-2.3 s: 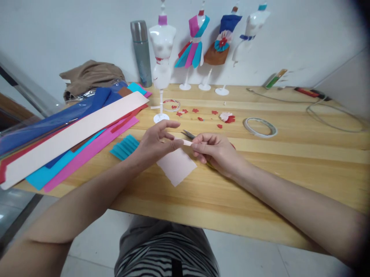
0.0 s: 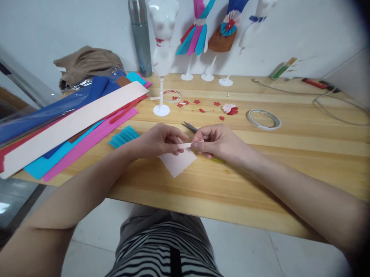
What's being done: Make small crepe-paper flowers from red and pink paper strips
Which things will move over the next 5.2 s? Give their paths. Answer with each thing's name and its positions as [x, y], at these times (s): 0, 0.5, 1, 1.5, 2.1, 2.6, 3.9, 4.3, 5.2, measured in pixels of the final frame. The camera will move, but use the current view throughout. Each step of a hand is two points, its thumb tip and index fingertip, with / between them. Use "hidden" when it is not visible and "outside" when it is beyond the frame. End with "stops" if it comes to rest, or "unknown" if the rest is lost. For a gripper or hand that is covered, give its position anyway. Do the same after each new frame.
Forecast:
pleated pale pink crepe paper: [186, 145] [192, 139] [188, 138] [186, 137] [189, 144] [189, 141] [185, 132] [181, 131] [190, 138]
left hand: [183, 152]/[190, 145] [182, 151]/[187, 147] [180, 145]/[185, 143] [179, 146]/[186, 138] [189, 152]/[182, 154] [175, 148]/[176, 150] [191, 139]/[190, 151] [189, 137]/[184, 151] [192, 134]/[188, 151]
right hand: [188, 148]/[195, 150] [183, 150]/[189, 139] [189, 130]/[193, 141] [195, 127]/[198, 141] [186, 134]/[192, 149] [195, 133]/[188, 139] [188, 135]/[188, 142] [186, 146]/[182, 142] [187, 136]/[193, 136]

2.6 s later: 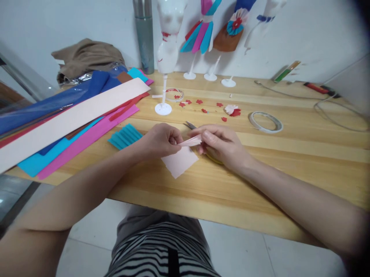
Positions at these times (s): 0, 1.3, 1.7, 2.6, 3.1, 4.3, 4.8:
pleated pale pink crepe paper: [191, 142] [188, 132] [183, 131] [193, 138] [192, 134] [190, 134] [187, 132]
left hand: [176, 149]/[177, 150] [194, 139]/[192, 152] [192, 138]/[186, 151] [195, 135]/[190, 151] [185, 138]/[188, 141] [180, 133]/[172, 144] [176, 133]/[168, 142]
right hand: [199, 133]/[190, 139] [190, 136]/[190, 142] [188, 146]/[184, 142] [190, 137]/[195, 137] [194, 133]/[196, 131] [187, 134]/[185, 139] [191, 132]/[193, 140]

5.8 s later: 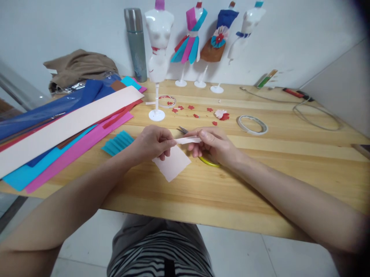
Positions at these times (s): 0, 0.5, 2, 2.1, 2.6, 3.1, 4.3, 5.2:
pleated pale pink crepe paper: [186, 141] [186, 138] [177, 140] [175, 142] [172, 128] [168, 127] [178, 136] [179, 139]
scissors with yellow and red handles: [187, 132] [187, 132] [187, 132] [187, 132] [187, 132] [187, 132] [211, 142] [200, 153]
left hand: [175, 144]/[170, 153] [176, 143]/[174, 149] [176, 150]/[168, 154] [178, 145]/[169, 152] [178, 135]/[176, 133] [175, 132]/[171, 135] [182, 139]/[177, 143] [182, 144]/[181, 147]
right hand: [196, 133]/[188, 143] [187, 144]/[187, 137] [175, 149]/[165, 139] [178, 142]/[172, 145] [173, 134]/[176, 136] [179, 133]/[184, 133] [214, 158]/[195, 139] [189, 166]/[191, 152]

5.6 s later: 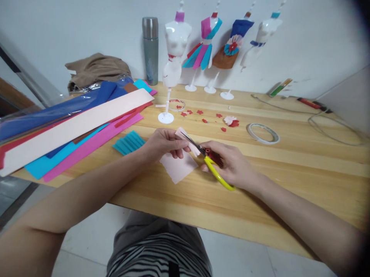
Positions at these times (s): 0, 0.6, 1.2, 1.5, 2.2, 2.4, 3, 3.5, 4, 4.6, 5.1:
pleated pale pink crepe paper: [188, 142] [188, 141] [191, 146] [189, 144] [190, 148] [190, 147] [188, 141] [188, 142] [189, 143] [186, 137] [183, 133]
scissors with yellow and red handles: [208, 156] [208, 156] [208, 157] [209, 157] [205, 157] [209, 154] [208, 156] [207, 157] [206, 157] [221, 150] [218, 156]
left hand: [192, 145]/[188, 150] [194, 145]/[189, 150] [196, 149]/[191, 151] [195, 147]/[189, 149] [196, 152]/[193, 154] [196, 150]/[191, 153] [194, 144]/[189, 147] [192, 146]/[189, 149] [195, 146]/[189, 149] [191, 139]/[186, 143] [187, 135]/[184, 140]
right hand: [196, 167]/[197, 154] [198, 165]/[199, 157] [196, 167]/[202, 157] [197, 168]/[202, 158] [193, 165]/[197, 157] [197, 161]/[202, 156] [197, 165]/[199, 154] [195, 166]/[197, 154] [195, 163]/[197, 154] [211, 158]/[209, 148] [207, 166]/[203, 152]

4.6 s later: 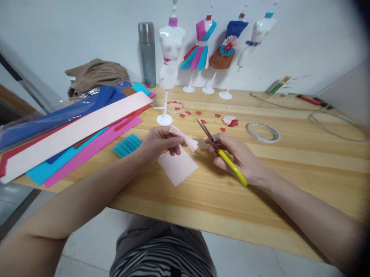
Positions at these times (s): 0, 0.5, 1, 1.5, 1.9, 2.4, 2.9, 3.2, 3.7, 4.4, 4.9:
pleated pale pink crepe paper: [184, 138] [182, 135] [183, 138] [183, 138] [183, 137] [183, 137] [187, 144] [187, 144] [186, 140] [191, 147] [191, 147]
scissors with yellow and red handles: [220, 151] [217, 157] [216, 160] [215, 158] [215, 158] [215, 158] [213, 161] [212, 158] [218, 150] [228, 147] [228, 147]
left hand: [189, 141]/[184, 145] [185, 137]/[183, 142] [188, 140]/[183, 143] [188, 140]/[182, 143] [188, 139]/[182, 142] [187, 140]/[182, 144] [190, 146]/[187, 148] [192, 146]/[187, 150] [192, 143]/[186, 147] [196, 152]/[192, 157] [194, 148]/[193, 140]
right hand: [210, 159]/[209, 149] [206, 167]/[203, 154] [205, 170]/[203, 158] [204, 167]/[204, 157] [204, 167]/[204, 158] [203, 167]/[205, 159] [202, 169]/[203, 159] [200, 165]/[201, 158] [218, 153]/[208, 142] [189, 161]/[190, 135] [193, 153]/[191, 152]

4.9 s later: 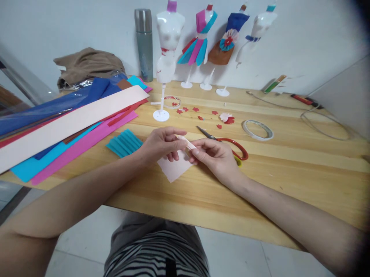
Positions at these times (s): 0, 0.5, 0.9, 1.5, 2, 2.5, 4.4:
pleated pale pink crepe paper: [187, 143] [188, 148] [189, 146] [188, 147] [189, 150] [186, 145] [153, 130]
pale pink crepe paper square: [173, 166] [173, 166] [173, 166] [173, 166] [173, 166] [173, 166] [190, 148]
left hand: [190, 145]/[189, 137] [193, 143]/[183, 149] [192, 142]/[181, 148] [189, 139]/[183, 150] [196, 146]/[185, 149] [182, 136]/[179, 144] [184, 151]/[182, 150]
right hand: [189, 149]/[187, 149] [187, 151]/[189, 151] [191, 151]/[192, 146] [190, 151]/[188, 152] [193, 148]/[189, 151] [189, 154]/[195, 143] [201, 140]/[205, 148]

